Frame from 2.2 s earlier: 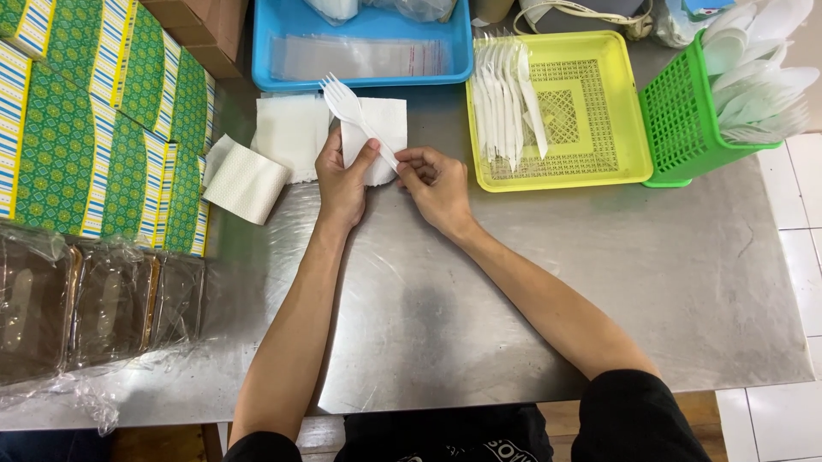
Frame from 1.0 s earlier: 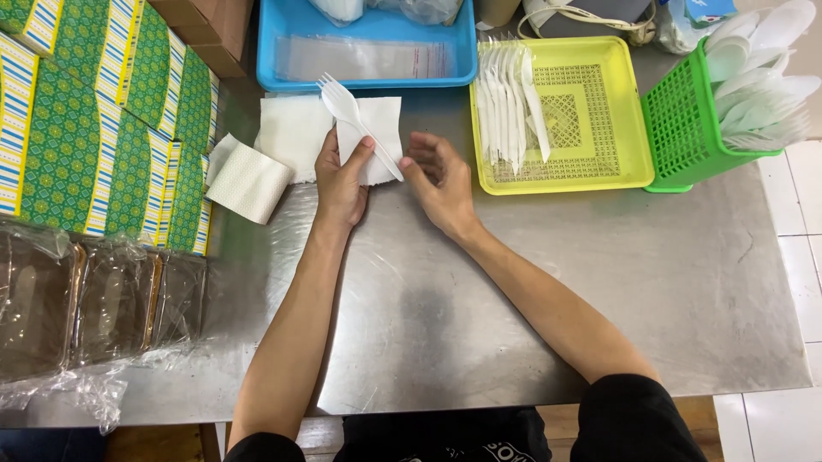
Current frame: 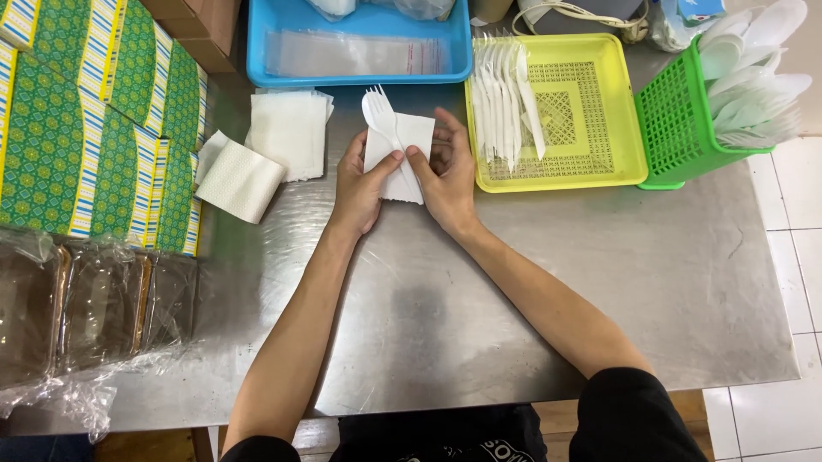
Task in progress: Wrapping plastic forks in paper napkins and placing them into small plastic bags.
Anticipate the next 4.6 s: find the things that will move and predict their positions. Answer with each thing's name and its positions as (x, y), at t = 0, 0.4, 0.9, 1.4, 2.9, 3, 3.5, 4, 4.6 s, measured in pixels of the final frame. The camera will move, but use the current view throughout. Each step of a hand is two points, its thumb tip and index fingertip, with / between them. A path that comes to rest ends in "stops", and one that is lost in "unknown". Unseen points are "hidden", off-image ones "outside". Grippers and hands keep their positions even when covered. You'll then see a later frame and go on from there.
white plastic fork and spoon pair: (392, 139) (396, 143) (394, 144) (394, 142) (373, 139) stops
white paper napkin: (401, 154) (400, 159) (404, 157) (403, 154) (385, 149) (378, 145) stops
left hand: (401, 152)/(383, 127) (397, 150)/(385, 127) (396, 153)/(389, 130) (395, 152)/(388, 128) (375, 136)/(367, 131) (367, 131)/(358, 126) (368, 131)/(358, 126) (377, 139)/(363, 125) (378, 139)/(368, 129)
right hand: (411, 147)/(436, 112) (403, 154)/(410, 138) (404, 156)/(402, 142) (404, 154)/(406, 151) (395, 159)/(404, 150) (389, 165)/(401, 149) (396, 166)/(395, 156) (397, 165)/(395, 160) (397, 169)/(393, 163)

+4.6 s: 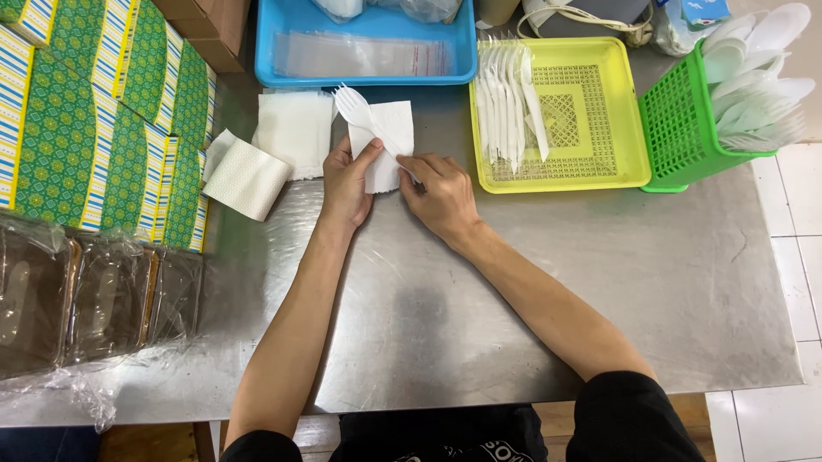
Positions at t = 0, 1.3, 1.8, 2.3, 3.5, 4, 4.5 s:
white plastic fork and spoon pair: (376, 135) (381, 140) (382, 141) (380, 144) (392, 150) stops
white paper napkin: (384, 144) (385, 149) (387, 149) (388, 152) (400, 160) (399, 161) (395, 167)
left hand: (383, 139)/(374, 129) (380, 141)/(376, 132) (381, 143)/(377, 132) (385, 139)/(380, 134) (398, 143)/(395, 135) (401, 150)/(399, 137) (381, 141)/(391, 142)
right hand: (402, 169)/(398, 162) (400, 166)/(408, 155) (399, 168)/(399, 158) (396, 171)/(398, 159) (415, 140)/(420, 141) (415, 145)/(418, 139) (402, 157)/(403, 143)

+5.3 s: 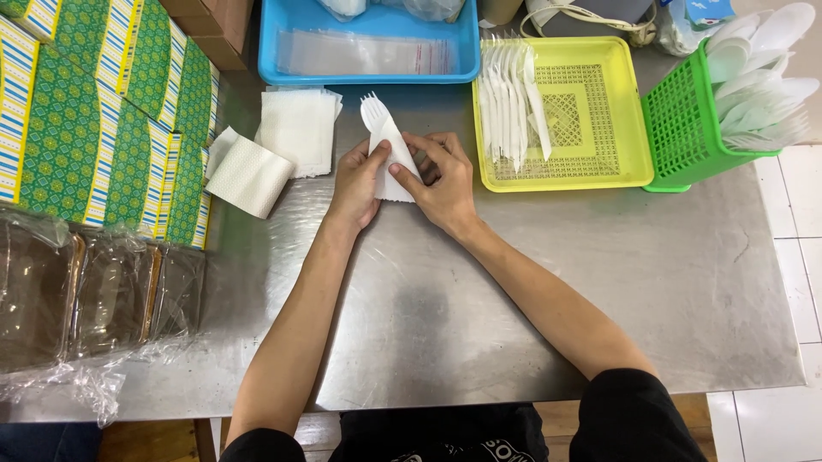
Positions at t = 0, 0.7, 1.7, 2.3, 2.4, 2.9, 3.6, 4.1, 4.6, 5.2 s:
white paper napkin: (396, 160) (403, 154) (413, 150) (411, 152) (410, 152) (415, 149) (417, 152) (412, 147) (402, 142) (391, 144)
left hand: (392, 137)/(398, 138) (390, 141)/(390, 134) (403, 143)/(390, 132) (393, 135)/(387, 129) (387, 132)/(384, 130) (406, 143)/(396, 130) (403, 150)/(390, 129) (396, 141)/(382, 126) (385, 133)/(370, 119) (373, 129)/(361, 114)
right hand: (394, 165)/(404, 136) (401, 153)/(416, 128) (412, 150)/(435, 116) (418, 142)/(437, 119) (418, 141)/(438, 117) (421, 137)/(436, 116) (423, 151)/(424, 135) (424, 145)/(421, 129) (421, 142)/(411, 125) (406, 148)/(407, 135)

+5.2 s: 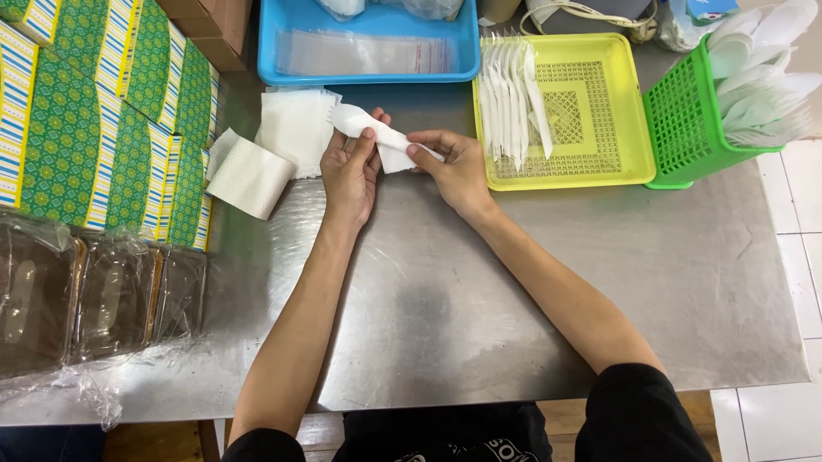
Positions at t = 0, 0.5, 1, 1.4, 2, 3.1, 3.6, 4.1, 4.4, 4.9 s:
white plastic fork and spoon pair: (383, 135) (380, 139) (380, 142) (378, 142) (381, 138) (367, 138) stops
white paper napkin: (392, 144) (391, 149) (389, 152) (388, 151) (390, 147) (378, 147) stops
left hand: (374, 129)/(361, 114) (394, 135)/(391, 128) (404, 140)/(395, 130) (404, 140)/(397, 131) (404, 136)/(398, 132) (387, 133)/(380, 132) (391, 135)/(382, 132) (379, 130)/(370, 127) (384, 131)/(375, 127) (393, 133)/(384, 130)
right hand: (407, 147)/(408, 134) (400, 151)/(406, 143) (403, 151)/(404, 151) (404, 153)/(404, 151) (408, 149)/(407, 148) (405, 150)/(405, 151) (409, 149)/(408, 150) (412, 147)/(409, 150) (407, 151)/(409, 147) (410, 155)/(406, 157)

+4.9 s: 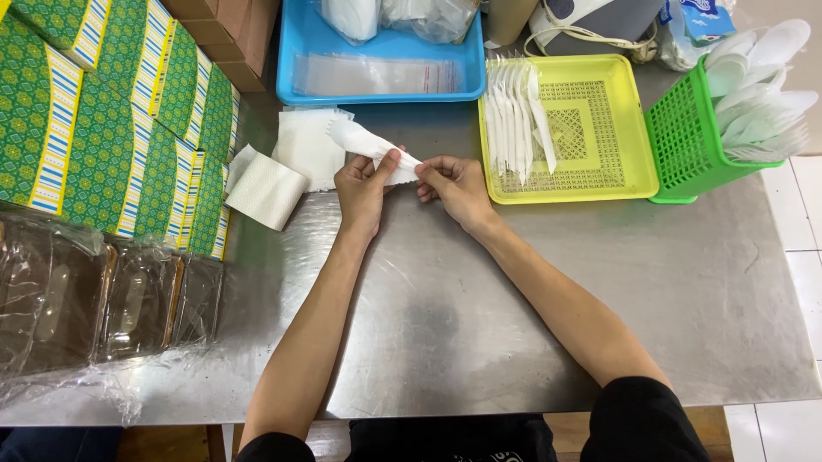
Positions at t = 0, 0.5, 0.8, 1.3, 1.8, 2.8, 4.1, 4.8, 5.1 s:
white plastic fork and spoon pair: (376, 150) (376, 148) (379, 146) (381, 147) (382, 147) (390, 142) (402, 142) (395, 138) (395, 144)
white paper napkin: (385, 158) (385, 156) (387, 155) (387, 156) (388, 154) (393, 152) (402, 143) (395, 140) (395, 144)
left hand: (402, 149)/(394, 146) (404, 156)/(394, 159) (407, 154)/(399, 155) (407, 156)/(397, 155) (403, 154)/(394, 155) (406, 161)/(398, 157) (407, 157)/(407, 143) (405, 155)/(407, 144) (410, 155)/(414, 147)
right hand: (418, 170)/(415, 171) (417, 174)/(414, 173) (419, 172)/(416, 173) (418, 174)/(416, 176) (418, 175)/(416, 174) (413, 174)/(414, 170) (410, 178)/(417, 167) (403, 175)/(412, 180) (408, 178)/(407, 192)

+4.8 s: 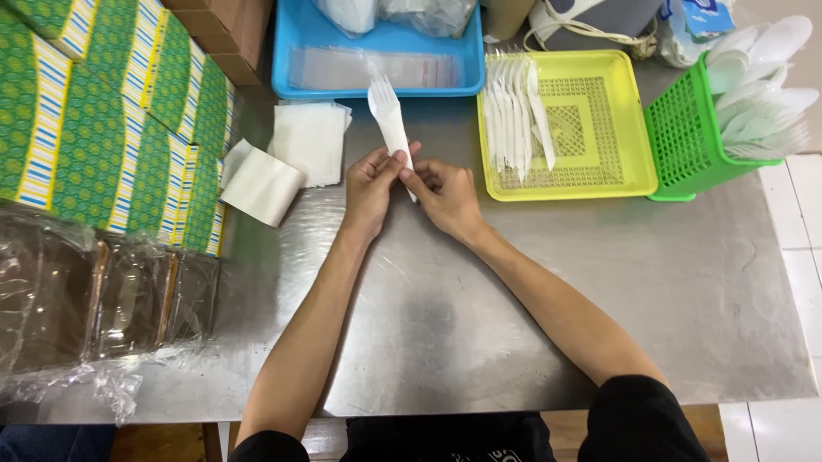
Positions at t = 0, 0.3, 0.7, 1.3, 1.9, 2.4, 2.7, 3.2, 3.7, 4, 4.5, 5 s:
white plastic fork and spoon pair: (394, 135) (394, 141) (389, 142) (391, 142) (389, 147) (390, 150) (388, 151) (394, 150) (392, 145) (380, 143) (384, 142) (398, 142)
left hand: (404, 152)/(407, 141) (409, 152)/(414, 144) (407, 150)/(414, 148) (407, 150)/(412, 147) (398, 147)/(401, 142) (401, 150)/(400, 141) (397, 149)/(398, 142) (408, 153)/(406, 144) (409, 152)/(405, 141) (399, 149)/(394, 139) (405, 151)/(399, 143) (422, 150)/(414, 142)
right hand: (402, 172)/(411, 178) (407, 175)/(406, 189) (405, 170)/(405, 195) (405, 171)/(404, 196) (405, 171)/(404, 197) (403, 170)/(404, 193) (405, 173)/(403, 195) (409, 165)/(408, 191) (413, 165)/(409, 190) (414, 164)/(408, 191) (419, 162)/(413, 185) (415, 162)/(417, 142)

